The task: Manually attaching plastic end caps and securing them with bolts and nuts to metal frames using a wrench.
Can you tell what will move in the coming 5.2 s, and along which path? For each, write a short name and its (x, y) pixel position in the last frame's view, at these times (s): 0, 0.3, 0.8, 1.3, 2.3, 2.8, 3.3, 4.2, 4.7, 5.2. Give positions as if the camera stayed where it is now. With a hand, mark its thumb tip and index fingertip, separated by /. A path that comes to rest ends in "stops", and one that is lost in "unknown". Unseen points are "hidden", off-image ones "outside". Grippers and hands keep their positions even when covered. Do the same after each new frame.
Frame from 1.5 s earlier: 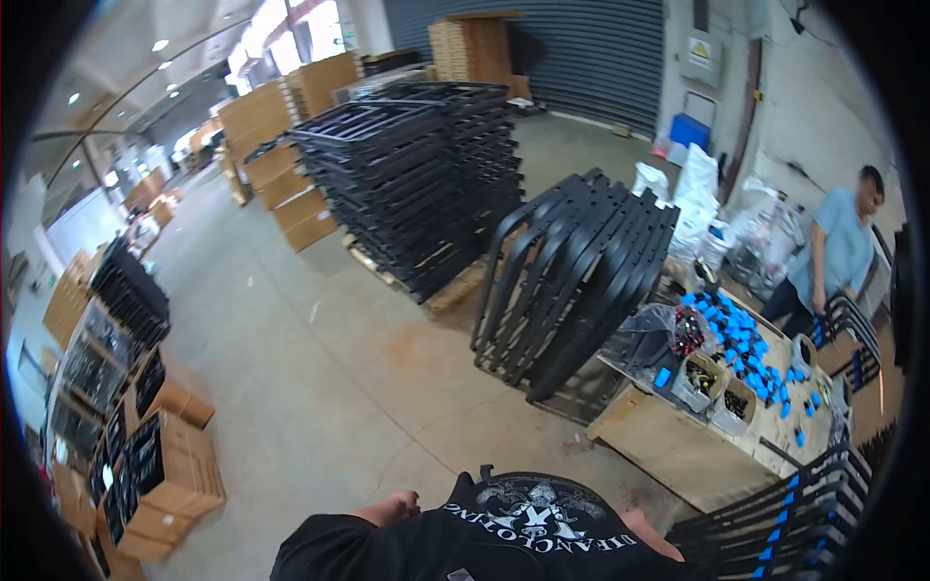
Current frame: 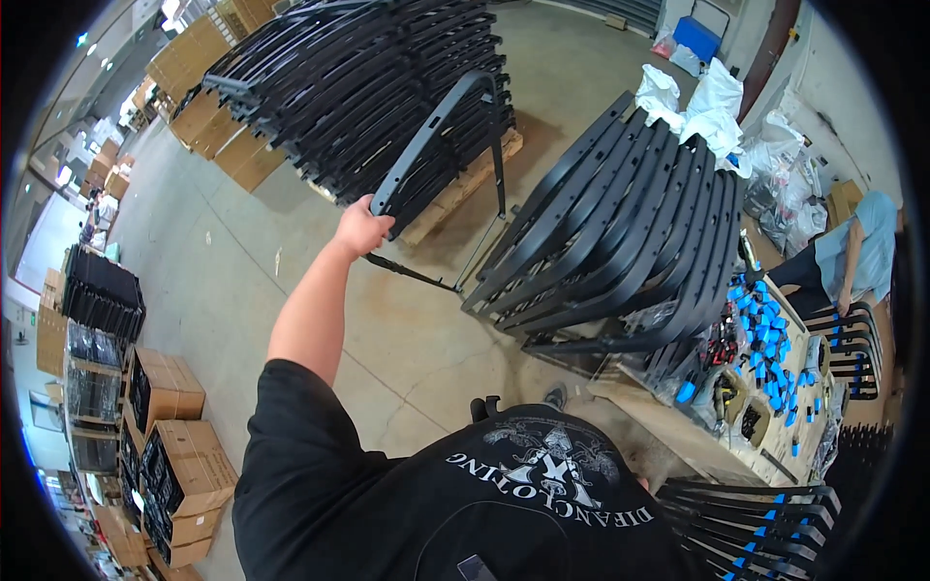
black U-shaped metal frame: (429, 145) (385, 197) (378, 293) (451, 441) (708, 497) (751, 445) (754, 433) (763, 442) (771, 444) (779, 446)
handful of small black fasteners: hidden hidden hidden hidden hidden hidden hidden hidden (740, 417) (757, 433)
left hand: (395, 217)/(389, 206) (354, 310)/(347, 306) (414, 431)/(404, 420) (379, 500)/(356, 490) (692, 475)/(675, 479) (747, 413)/(726, 418) (740, 386)/(725, 391) (776, 404)/(763, 400) stops
right hand: (617, 475)/(614, 476) (600, 476)/(597, 478) (543, 454)/(549, 447) (549, 493)/(565, 486) (743, 541)/(752, 543) (782, 484)/(788, 476) (780, 470)/(799, 461) (716, 418)/(717, 412) (738, 416)/(736, 417) (763, 435)/(761, 438)

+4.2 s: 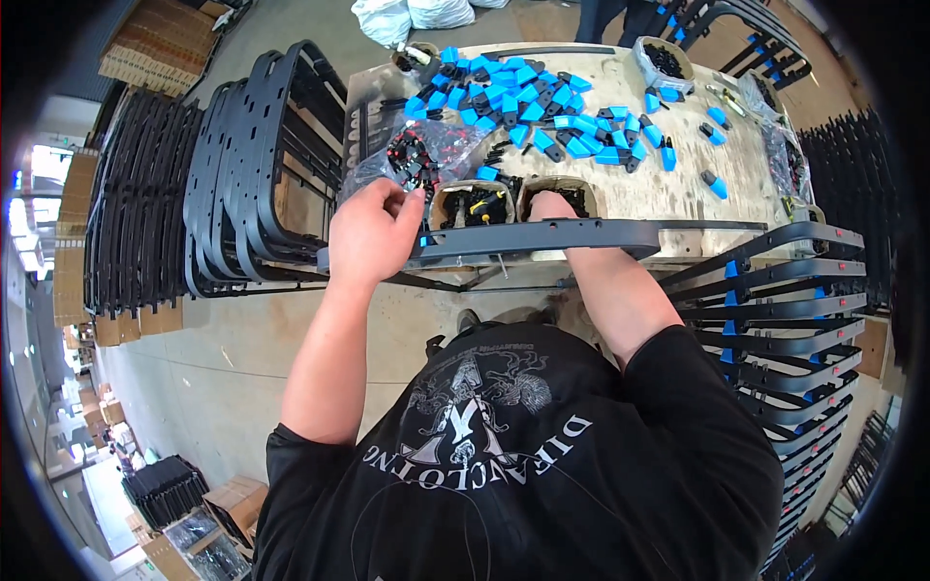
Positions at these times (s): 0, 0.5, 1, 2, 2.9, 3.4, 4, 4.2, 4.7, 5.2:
black U-shaped metal frame: (501, 237) (470, 243) (478, 242) (494, 233) (494, 233) (494, 233) (494, 233) (494, 233) (494, 233) (500, 245)
handful of small black fasteners: hidden (552, 201) (560, 212) hidden hidden hidden hidden hidden (589, 295) hidden
left hand: (419, 195)/(402, 207) (423, 199)/(408, 210) (416, 201)/(404, 207) (498, 264)/(483, 265) (458, 229)/(456, 227) (454, 231)/(453, 228) (461, 217)/(459, 210) (475, 215)/(469, 207) (545, 328)/(549, 314) (453, 195)/(442, 197)
right hand: (533, 223)/(537, 213) (544, 204)/(549, 205) (579, 205)/(570, 213) (600, 309)/(596, 306) (612, 330)/(610, 330) (600, 322)/(598, 322) (600, 324)/(599, 324) (595, 312)/(593, 313) (595, 287)/(601, 311) (627, 192)/(636, 183)

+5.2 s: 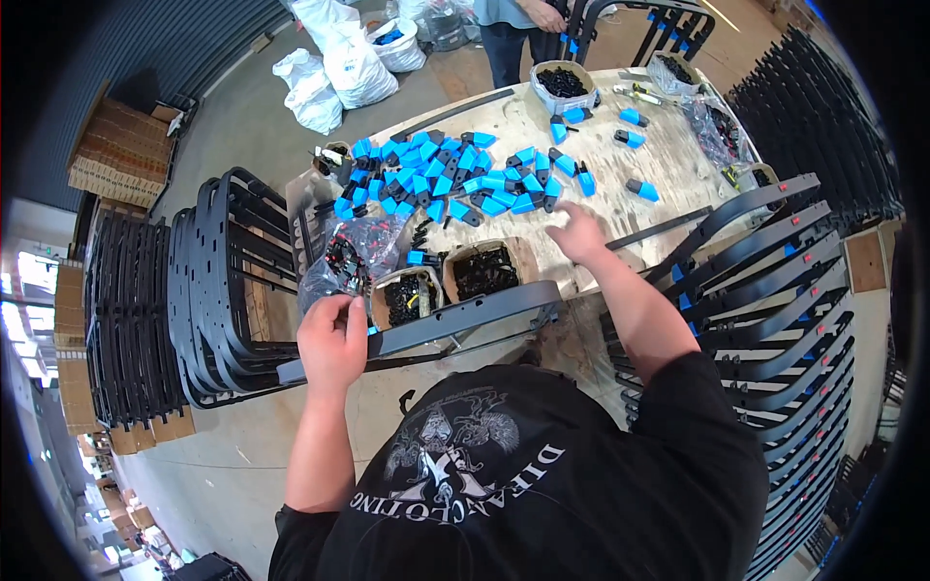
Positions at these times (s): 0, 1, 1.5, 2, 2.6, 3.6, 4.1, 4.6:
black U-shaped metal frame: (429, 325) (429, 344) (435, 322) (420, 311) stops
blue and black end cap: hidden hidden (613, 258) (540, 434) (489, 389) (537, 352) (538, 344) (545, 344)
blue and black end cap: hidden hidden (597, 256) (531, 430) (491, 412) (517, 363) (523, 354) (532, 359)
left hand: (360, 305)/(353, 307) (355, 307)/(349, 311) (349, 310)/(341, 308) (522, 442)/(544, 412) (512, 409)/(488, 373) (542, 360)/(536, 342) (544, 354)/(536, 339) (551, 354)/(541, 339)
right hand: (549, 231)/(557, 218) (539, 197)/(555, 202) (605, 263)/(600, 262) (545, 424)/(533, 409) (501, 388)/(508, 384) (574, 350)/(558, 335) (578, 340)/(560, 333) (576, 329)/(566, 335)

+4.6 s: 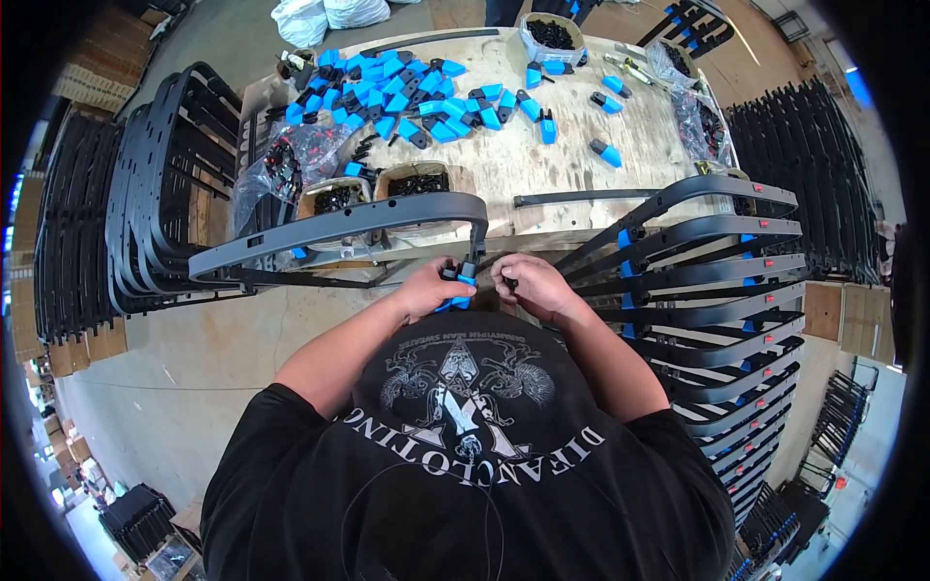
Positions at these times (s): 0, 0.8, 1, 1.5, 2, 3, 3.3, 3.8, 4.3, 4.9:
blue and black end cap: (466, 277) (483, 276) (484, 274) (481, 266) (482, 275) (479, 256) stops
handful of small black fasteners: (509, 282) (508, 267) (507, 264) (504, 263) (504, 263) (505, 262) (502, 277) (490, 289) (499, 291) hidden
left hand: (473, 290)/(466, 275) (484, 282)/(479, 263) (483, 281)/(481, 262) (477, 272)/(477, 256) (481, 281)/(476, 266) (464, 257)/(466, 261) (460, 271)/(456, 281) (486, 292)/(485, 275) (476, 278)/(477, 267) (462, 245)/(466, 263)
right hand: (503, 268)/(491, 273) (502, 249)/(496, 251) (500, 243)/(493, 246) (493, 242)/(489, 247) (492, 236)/(496, 252) (501, 224)/(494, 254) (526, 229)/(483, 259) (497, 240)/(463, 266) (485, 268)/(478, 278) (483, 256)/(494, 254)

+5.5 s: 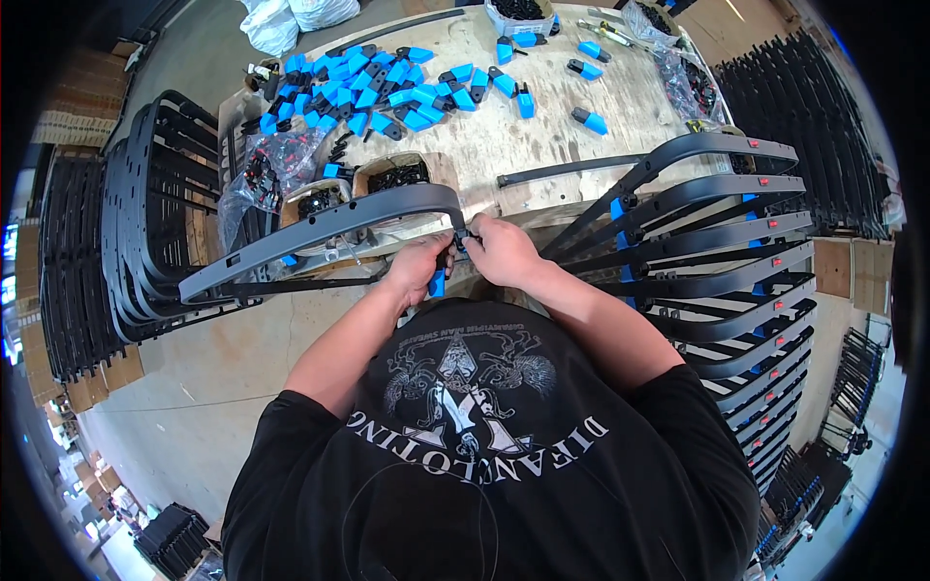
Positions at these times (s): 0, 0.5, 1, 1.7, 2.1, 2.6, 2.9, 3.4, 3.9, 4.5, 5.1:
blue and black end cap: (437, 280) hidden hidden hidden hidden hidden (248, 353) (237, 347) (259, 322) stops
handful of small black fasteners: hidden hidden hidden hidden (461, 286) (290, 327) hidden hidden hidden hidden hidden
left hand: (448, 231)/(453, 250) (445, 239)/(448, 249) (449, 231)/(452, 242) (453, 237)/(451, 244) (442, 297)/(437, 295) (296, 335)/(295, 324) (265, 324)/(267, 330) (235, 318)/(237, 316) (249, 296)/(253, 303) (241, 294)/(247, 304) (251, 290)/(257, 302)
right hand: (469, 242)/(481, 238) (469, 242)/(481, 238) (469, 241)/(482, 236) (471, 240)/(484, 233) (456, 258)/(456, 271) (281, 305)/(280, 318) (275, 320)/(279, 324) (253, 358)/(257, 328) (260, 321)/(270, 306) (263, 316)/(270, 297) (258, 315)/(264, 301)

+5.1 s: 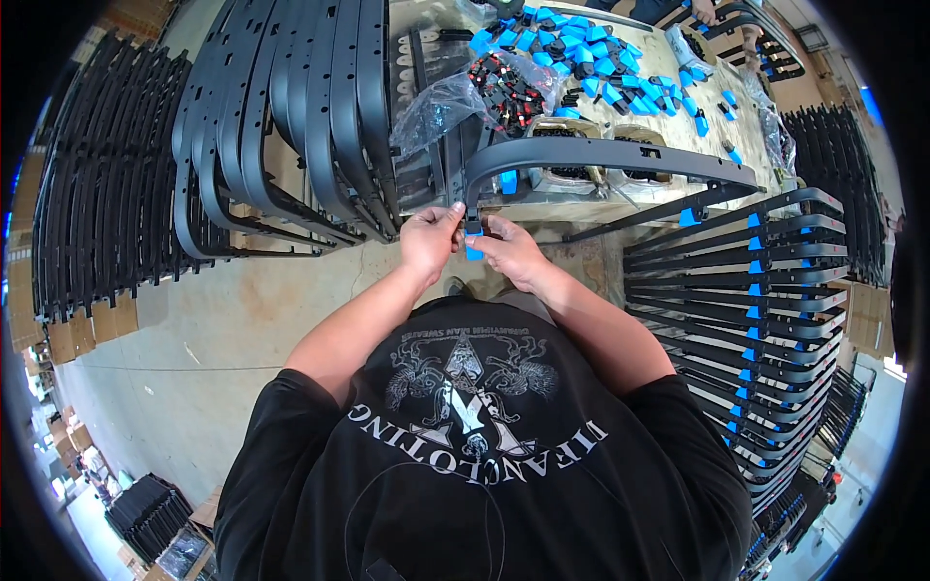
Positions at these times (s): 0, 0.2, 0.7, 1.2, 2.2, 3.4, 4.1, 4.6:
blue and black end cap: (474, 243) (475, 234) (473, 223) (473, 223) (470, 221) (472, 221) (467, 218) (478, 226)
left hand: (463, 207)/(463, 225) (459, 225)/(461, 222) (492, 268)/(495, 250) (489, 274)/(486, 261) (464, 221)/(450, 229) (462, 223)/(451, 229) (461, 221)/(446, 228) (471, 223)/(457, 229)
right hand: (470, 240)/(468, 226) (473, 242)/(471, 227) (522, 208)/(494, 223) (500, 243)/(486, 244) (478, 217)/(480, 226) (489, 192)/(479, 223) (481, 201)/(476, 211) (615, 182)/(614, 164)

